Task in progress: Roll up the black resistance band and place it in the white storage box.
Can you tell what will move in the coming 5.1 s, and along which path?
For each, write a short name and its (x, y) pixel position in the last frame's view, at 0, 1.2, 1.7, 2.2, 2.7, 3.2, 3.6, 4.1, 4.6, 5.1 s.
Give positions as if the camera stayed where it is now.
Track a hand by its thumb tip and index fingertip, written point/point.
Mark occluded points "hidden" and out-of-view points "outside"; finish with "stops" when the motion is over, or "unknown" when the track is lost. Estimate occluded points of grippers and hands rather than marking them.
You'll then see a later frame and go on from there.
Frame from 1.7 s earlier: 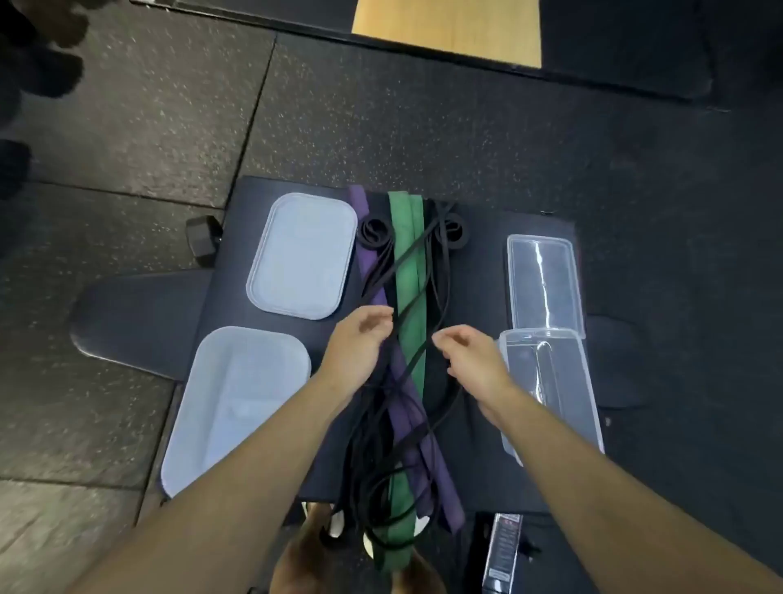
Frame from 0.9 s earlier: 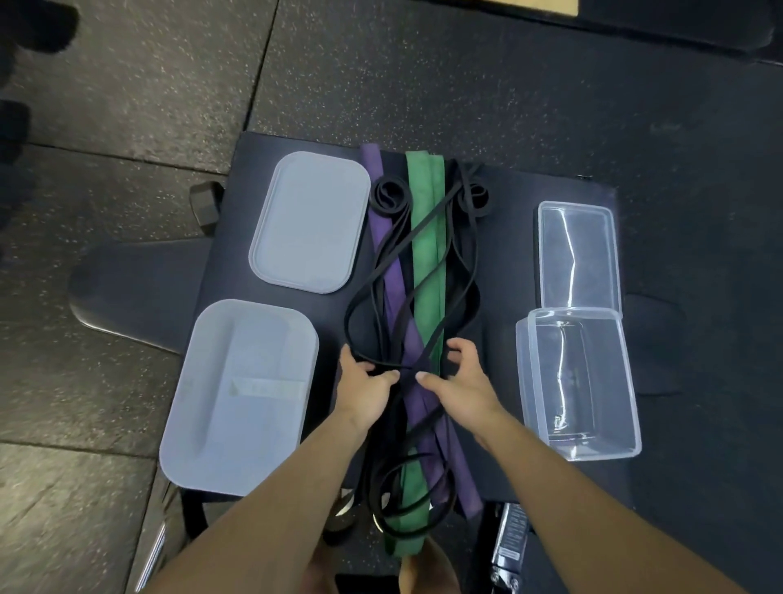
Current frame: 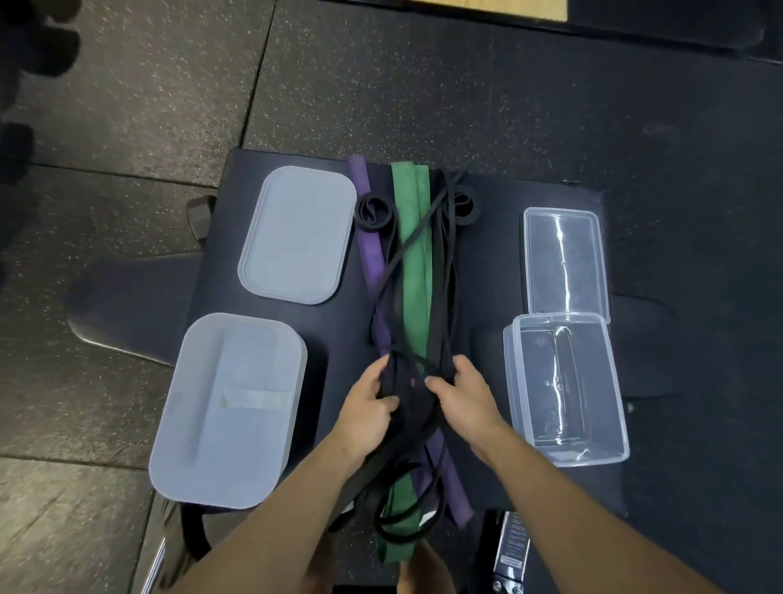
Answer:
black resistance band: (394, 374) (390, 375) (397, 372) (416, 371) (387, 363) (453, 369) (445, 339) (426, 348) (395, 323) (436, 264)
bunch of thin black bands: (448, 312) (486, 326) (508, 326) (529, 328) (516, 327) (453, 352) stops
left hand: (389, 408)/(398, 363) (384, 398)/(388, 383) (401, 396)/(402, 387) (430, 397)/(428, 388) (380, 399)/(384, 370) (427, 470)/(472, 462) (390, 457)/(409, 420) (432, 426)/(437, 451) (383, 272)/(389, 295) (431, 223)/(471, 229)
right hand: (432, 380)/(434, 377) (473, 385)/(492, 362) (478, 395)/(493, 373) (487, 393)/(500, 372) (478, 411)/(477, 402) (442, 352)/(436, 362) (441, 336)/(423, 338) (414, 229)/(376, 235) (447, 376)/(416, 372) (375, 403)/(411, 352)

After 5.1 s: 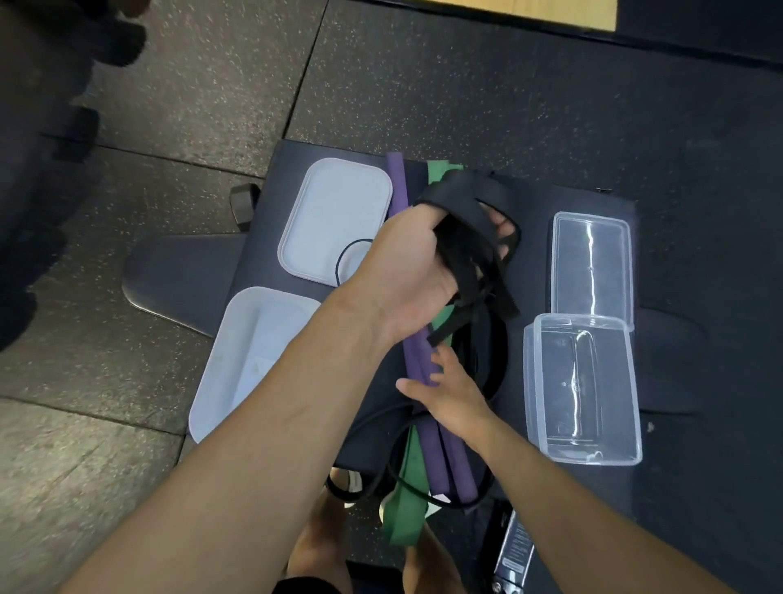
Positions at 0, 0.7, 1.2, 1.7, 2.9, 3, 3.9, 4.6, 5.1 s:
black resistance band: (471, 239) (331, 271) (328, 281) (324, 294) (390, 323) (389, 322) (389, 335) stops
purple resistance band: (418, 349) (418, 349) (438, 350) (479, 327) (454, 321) stops
green resistance band: (442, 318) (442, 318) (442, 309) (467, 273) (466, 291) stops
left hand: (467, 209)/(503, 215) (297, 200)/(396, 233) (280, 207)/(384, 224) (275, 219)/(374, 233) (377, 343)/(381, 332) (377, 342)/(382, 332) (377, 353)/(391, 350) (371, 354)/(377, 358) (374, 359)/(372, 372)
right hand: (396, 381)/(433, 339) (389, 423)/(393, 384) (416, 415)/(440, 408) (469, 407)/(476, 395) (404, 352)/(398, 345) (397, 349)/(396, 341) (394, 343)/(393, 333) (416, 308)/(417, 300) (375, 281)/(387, 250)

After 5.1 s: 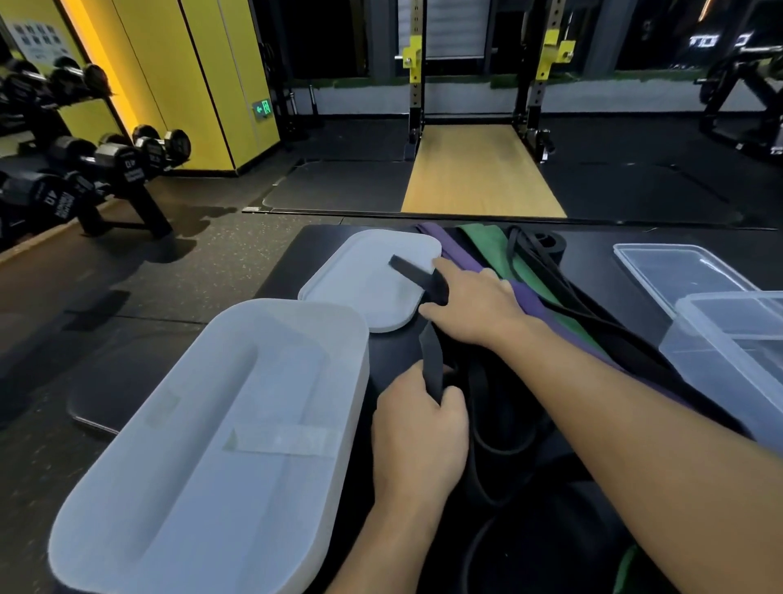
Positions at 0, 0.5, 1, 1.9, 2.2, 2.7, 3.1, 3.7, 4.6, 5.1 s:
black resistance band: (455, 361) (476, 359) (456, 358) (437, 362) (476, 362) (458, 357) (466, 371) (475, 375) (464, 362) (466, 366)
white box lid: (371, 277) (371, 277) (373, 276) (335, 271) stops
left hand: (446, 388)/(447, 408) (449, 383)/(460, 389) (448, 388)/(459, 372) (443, 381)/(448, 368) (443, 378)/(446, 352) (440, 409)/(445, 380) (412, 401)/(410, 360) (425, 398)/(387, 338) (429, 395)/(378, 328) (429, 408)/(423, 356)
right hand: (425, 303)/(434, 270) (497, 296)/(485, 252) (429, 276)/(435, 305) (398, 277)/(401, 262) (468, 268)/(467, 268) (453, 445)/(477, 428) (504, 469)/(510, 401) (513, 459)/(537, 335) (548, 418)/(528, 359) (541, 410)/(542, 377)

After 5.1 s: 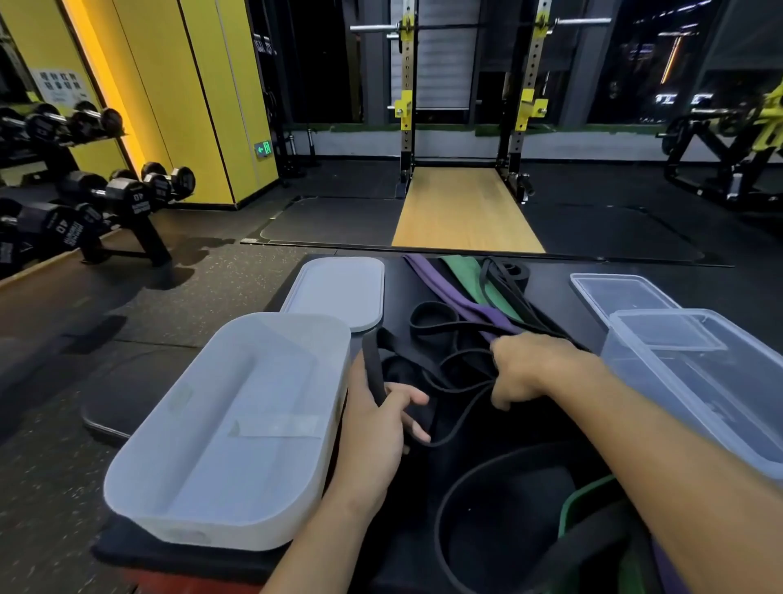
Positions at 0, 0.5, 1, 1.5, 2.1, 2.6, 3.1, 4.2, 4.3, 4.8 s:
black resistance band: (440, 364) (438, 349) (434, 356) (426, 359) (435, 368) (437, 365) (439, 383) (445, 375) (442, 372) (464, 360)
left hand: (411, 395)/(405, 351) (412, 397)/(407, 369) (416, 397)/(402, 340) (418, 402)/(383, 340) (415, 404)/(386, 342) (412, 402)/(394, 340) (420, 434)/(375, 363) (499, 453)/(480, 509) (486, 445)/(462, 497) (485, 440)/(440, 372)
right hand: (502, 401)/(503, 375) (522, 318)/(511, 306) (513, 314)/(478, 312) (456, 447)/(477, 435) (495, 513)/(524, 537) (486, 346)/(519, 327) (527, 342)/(511, 352) (480, 341)/(485, 340) (455, 371)/(466, 341) (503, 319)/(491, 301)

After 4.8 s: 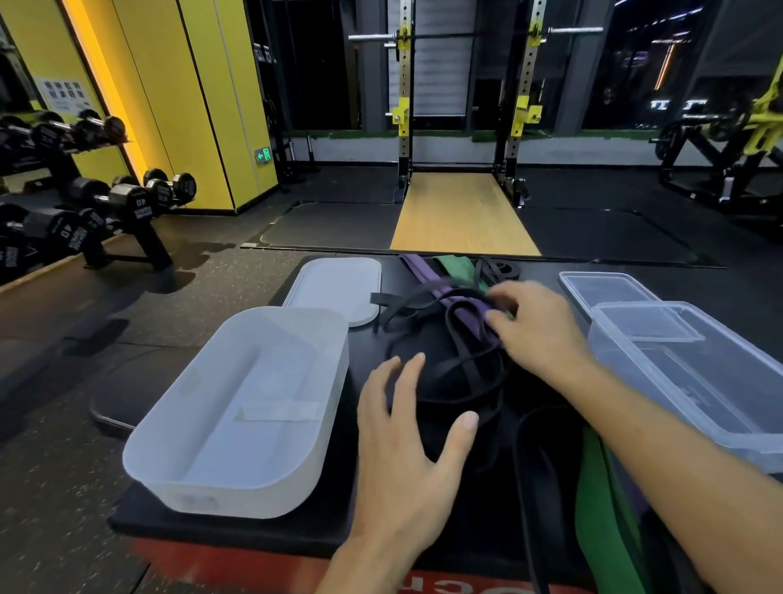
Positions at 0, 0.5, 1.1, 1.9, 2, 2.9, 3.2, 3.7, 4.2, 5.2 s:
black resistance band: (455, 349) (461, 359) (430, 352) (418, 341) (419, 337) (434, 338) (423, 338) (428, 353) (432, 367) (409, 363)
left hand: (470, 414)/(430, 356) (439, 427)/(439, 394) (432, 425)/(413, 363) (408, 431)/(377, 343) (407, 438)/(376, 342) (436, 422)/(419, 371) (435, 421)/(424, 381) (415, 410)/(419, 397) (413, 404)/(406, 388) (427, 398)/(396, 411)
right hand: (491, 311)/(479, 294) (488, 363)/(497, 351) (473, 379)/(476, 367) (429, 398)/(405, 377) (425, 402)/(387, 342) (447, 321)/(471, 305) (458, 420)/(436, 377) (439, 441)/(407, 426) (458, 401)/(457, 395) (449, 412)/(428, 396)

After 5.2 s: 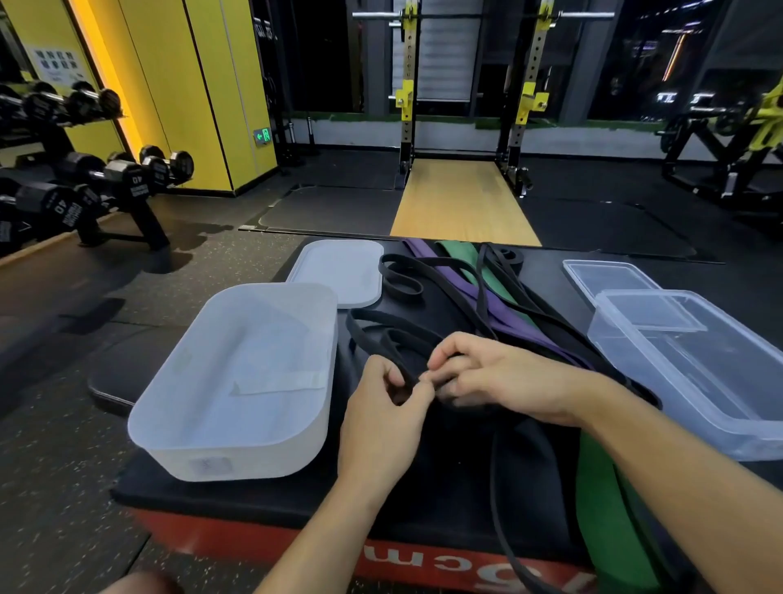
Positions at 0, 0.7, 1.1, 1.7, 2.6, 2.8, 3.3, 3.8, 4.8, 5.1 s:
black resistance band: (414, 343) (419, 342) (420, 345) (432, 349) (458, 352) (457, 355) (460, 355) (461, 348) (458, 357) (457, 364)
left hand: (431, 378)/(400, 390) (407, 391)/(389, 375) (397, 382)/(395, 371) (447, 406)/(459, 386) (468, 403)/(468, 376) (456, 416)/(464, 377) (461, 415)/(451, 381) (420, 415)/(444, 392) (419, 399)/(414, 396) (429, 415)/(422, 390)
right hand: (452, 393)/(432, 376) (446, 427)/(430, 427) (449, 401)/(461, 431) (465, 387)/(435, 367) (488, 386)/(464, 361) (492, 378)/(474, 367) (490, 408)/(464, 383) (449, 413)/(432, 388) (435, 416)/(432, 390) (433, 423)/(425, 394)

